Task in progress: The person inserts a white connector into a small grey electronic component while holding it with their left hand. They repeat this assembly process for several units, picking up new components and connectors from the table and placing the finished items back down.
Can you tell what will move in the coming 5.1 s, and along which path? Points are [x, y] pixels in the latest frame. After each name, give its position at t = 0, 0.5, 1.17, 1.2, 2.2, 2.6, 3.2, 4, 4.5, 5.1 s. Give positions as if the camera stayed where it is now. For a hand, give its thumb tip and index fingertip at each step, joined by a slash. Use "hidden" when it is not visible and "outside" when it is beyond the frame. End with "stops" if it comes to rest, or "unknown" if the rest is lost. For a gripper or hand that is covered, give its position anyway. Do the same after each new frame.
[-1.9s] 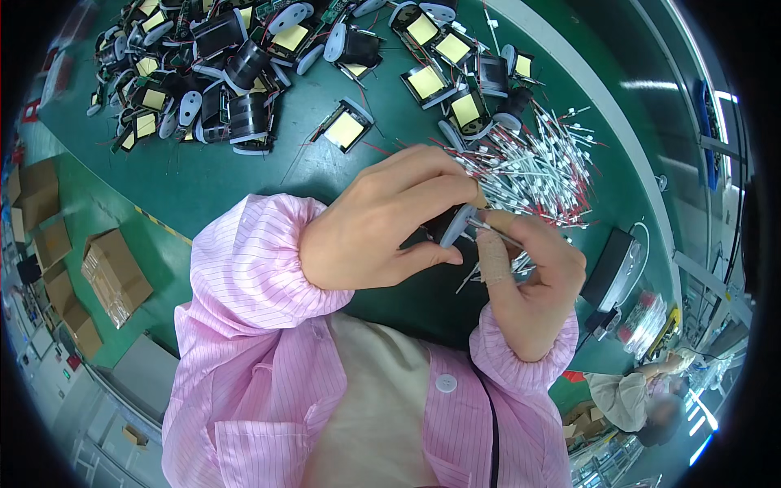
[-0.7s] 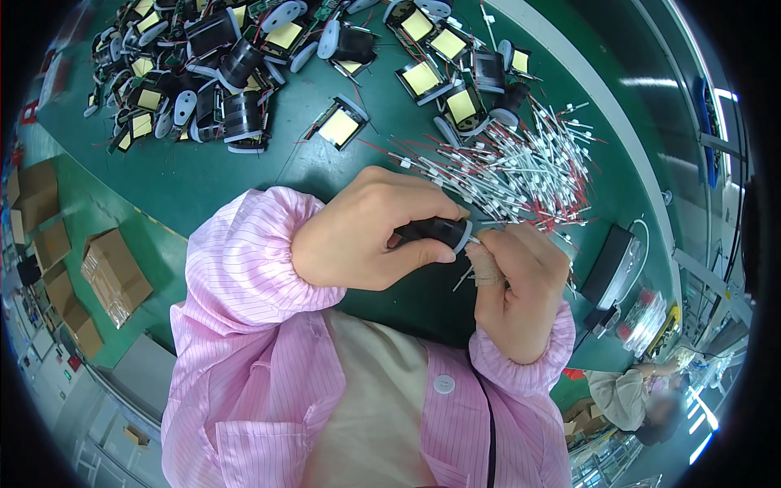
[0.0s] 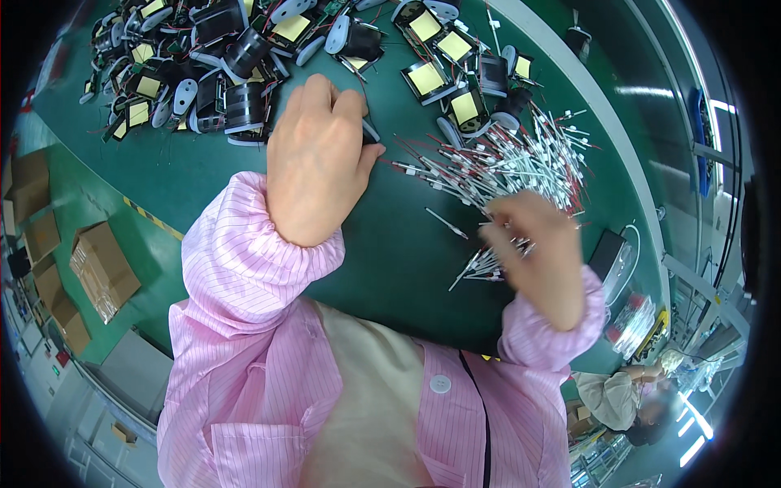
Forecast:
black component with grey cap: [365, 132] [392, 144] [437, 188] [437, 188] [438, 190] [436, 177] [453, 219] stops
white wired connector: hidden [460, 251] [495, 242] [495, 241] [514, 249] [563, 242] [560, 263] [540, 278] [527, 281] [497, 239]
left hand: [363, 141]/[358, 99] [413, 175]/[439, 160] [446, 244]/[447, 236] [445, 243]/[447, 234] [445, 245]/[448, 241] [447, 232]/[459, 224] [451, 242]/[473, 196] [450, 249]/[471, 205] [451, 252]/[472, 210] [463, 284]/[507, 197]
right hand: [492, 231]/[496, 207] [460, 258]/[457, 239] [482, 241]/[490, 227] [478, 240]/[486, 226] [456, 251]/[472, 235] [509, 232]/[519, 227] [492, 249]/[512, 235] [477, 251]/[502, 243] [474, 245]/[498, 242] [496, 248]/[503, 224]

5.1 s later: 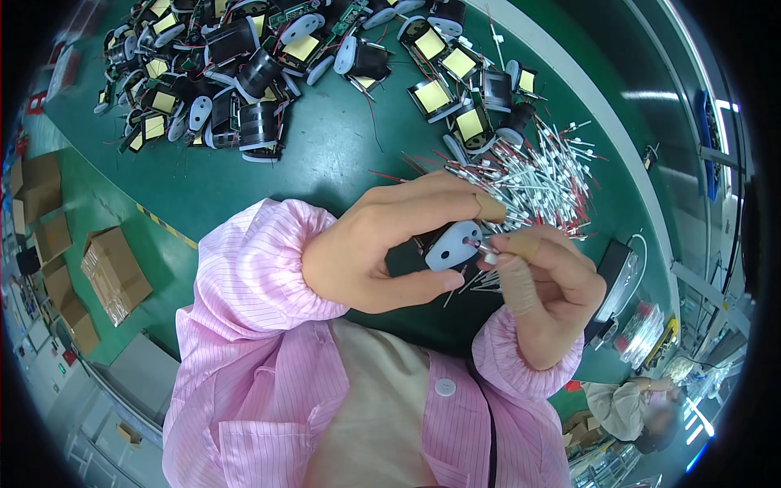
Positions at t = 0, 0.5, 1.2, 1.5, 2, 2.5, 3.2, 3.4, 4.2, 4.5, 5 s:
black component with grey cap: [448, 243] [436, 253] [437, 237] [421, 249] [621, 97] [651, 132] stops
white wired connector: [491, 254] [476, 249] [479, 249] [469, 254] [628, 121] [643, 131] stops
black component with grey cap: [257, 73] [257, 73] [257, 73] [257, 73] [260, 73] [263, 71] [355, 164] [386, 178] [403, 213] [404, 212] [410, 199]
white wired connector: hidden hidden hidden hidden hidden [418, 182] [483, 206] [494, 214] [456, 245] [452, 240] [506, 237]
left hand: [461, 296]/[500, 213] [452, 297]/[473, 227] [463, 262]/[471, 219] [462, 266]/[476, 229] [265, 107]/[238, 79] [237, 86]/[244, 58] [334, 139]/[372, 103] [394, 179]/[415, 131] [434, 253]/[436, 254] [432, 245]/[438, 246] [434, 233]/[449, 231]
right hand: [493, 260]/[498, 238] [483, 253]/[488, 240] [477, 250]/[491, 245] [479, 257]/[489, 249] [641, 151]/[622, 129] [424, 210]/[424, 184] [486, 212]/[482, 198] [486, 221]/[490, 204] [459, 260]/[464, 245] [466, 257]/[462, 239] [460, 260]/[479, 215]

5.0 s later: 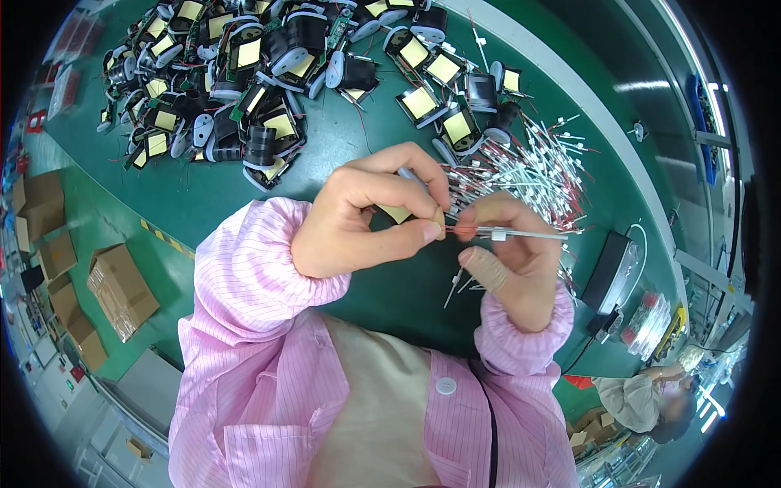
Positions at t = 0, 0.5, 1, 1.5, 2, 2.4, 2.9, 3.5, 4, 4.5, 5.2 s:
black component with grey cap: [402, 201] [399, 204] [408, 198] [428, 198] [426, 205] [431, 209] [430, 207] [414, 209] [402, 215] [403, 203] [574, 83]
white wired connector: [498, 233] [491, 226] [520, 222] [500, 192] [490, 205] [487, 210] [479, 214] [458, 200] [429, 203] [429, 204] [588, 104]
left hand: [427, 234]/[441, 230] [431, 240]/[440, 232] [422, 208]/[438, 177] [433, 231]/[445, 182] [438, 246]/[444, 198] [435, 249]/[444, 203] [436, 249]/[446, 206] [443, 258]/[458, 203] [431, 280]/[451, 216] [433, 238]/[445, 198] [262, 171]/[254, 130]
right hand: [454, 258]/[470, 214] [447, 241]/[456, 226] [488, 225]/[496, 214] [492, 220]/[500, 207] [472, 241]/[488, 225] [468, 238]/[483, 229] [464, 241]/[482, 230] [473, 255]/[484, 226] [469, 246]/[472, 227] [464, 237]/[474, 230] [607, 137]/[588, 131]

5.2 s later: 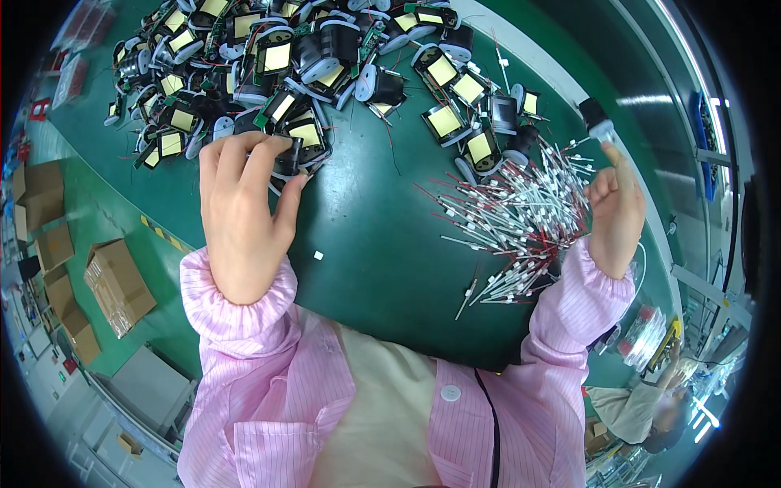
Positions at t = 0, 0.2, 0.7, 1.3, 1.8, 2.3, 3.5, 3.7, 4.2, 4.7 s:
black component with grey cap: [596, 117] [642, 132] stops
white wired connector: [607, 138] [624, 133] [624, 133] [624, 133] [624, 133] [624, 133] [624, 133] [624, 133] [624, 133] hidden
black component with grey cap: [287, 156] [295, 153] [299, 156] [329, 146] [337, 171] [357, 181] [422, 255] [425, 258] [426, 259] [444, 247]
white wired connector: hidden hidden hidden [478, 249] [505, 271] [514, 269] [519, 254] [518, 263] [520, 264] [552, 247]
black component with grey cap: [305, 135] [305, 135] [305, 135] [349, 129] [380, 138] hidden [342, 169] stops
left hand: [284, 180]/[279, 138] [289, 177]/[283, 129] [273, 139]/[275, 123] [334, 183]/[357, 139] [300, 157]/[348, 131] [394, 193]/[405, 172] [452, 263]/[461, 266] [452, 263]/[462, 263] [453, 261]/[461, 261] [453, 268]/[478, 239]
right hand: [617, 163]/[599, 156] [557, 187]/[551, 175] [464, 240]/[467, 238] [472, 255]/[484, 249] [478, 283]/[505, 264] [489, 284]/[508, 254] [461, 284]/[480, 244] [470, 265]/[477, 250] [473, 264]/[480, 253] [519, 243]/[517, 239]

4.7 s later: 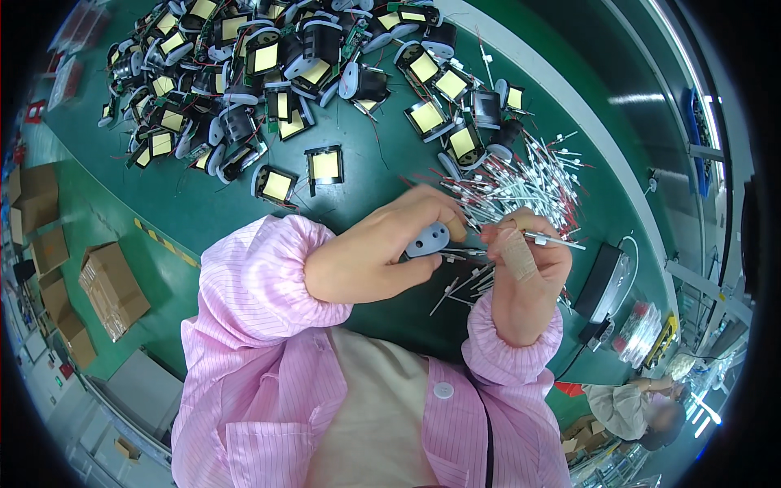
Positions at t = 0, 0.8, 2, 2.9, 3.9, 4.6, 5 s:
black component with grey cap: [427, 240] [400, 201] [436, 219] [437, 220] [443, 225] stops
white wired connector: [537, 238] [557, 245] [522, 279] [521, 275] [514, 274] [509, 283] [506, 281]
left hand: [437, 261]/[461, 232] [427, 219]/[437, 142] [439, 234]/[451, 190] [441, 235]/[450, 197] [449, 238]/[460, 201] [450, 245]/[466, 202] [449, 242]/[471, 200]
right hand: [503, 235]/[500, 231] [499, 235]/[508, 225] [463, 246]/[486, 236] [460, 245]/[485, 235] [480, 240]/[488, 234] [471, 252]/[486, 238] [471, 248]/[484, 238]

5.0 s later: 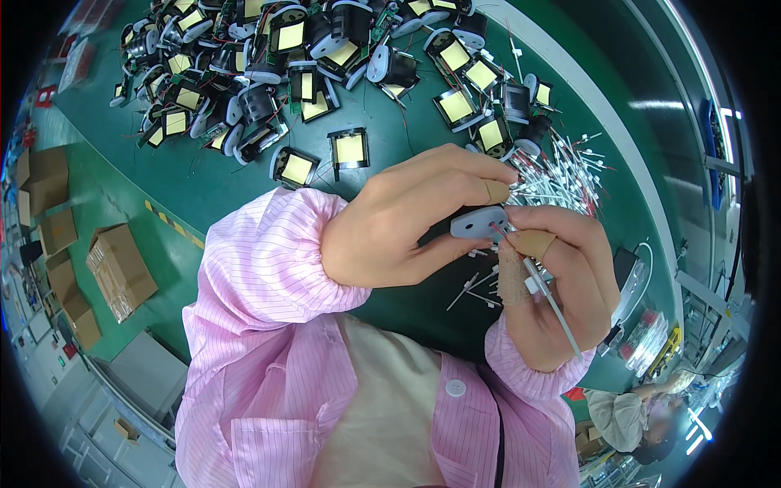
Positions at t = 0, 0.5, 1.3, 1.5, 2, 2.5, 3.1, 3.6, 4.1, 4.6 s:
black component with grey cap: [477, 222] [476, 224] [476, 228] [471, 223] [458, 241] [453, 240] [453, 231] [457, 235] [490, 219] [612, 53]
white wired connector: [536, 281] [543, 269] [524, 278] [529, 264] [509, 248] [493, 236] [496, 252] [497, 247] [526, 229] [600, 51]
black component with grey cap: [349, 149] [349, 149] [349, 149] [349, 149] [349, 149] [349, 149] [349, 149] [349, 149] [349, 149] [373, 146]
left hand: [477, 237]/[505, 195] [474, 237]/[503, 198] [474, 240]/[502, 205] [467, 237]/[499, 197] [468, 261]/[510, 203] [457, 296]/[475, 213] [452, 260]/[464, 225] [460, 261]/[464, 224] [461, 217]/[472, 175] [359, 148]/[363, 127]
right hand: [501, 244]/[517, 235] [505, 236]/[520, 229] [500, 238]/[513, 233] [495, 247]/[517, 222] [509, 242]/[529, 223] [490, 241]/[499, 231] [487, 258]/[493, 249] [479, 257]/[493, 248] [526, 229]/[524, 226] [499, 248]/[502, 243]

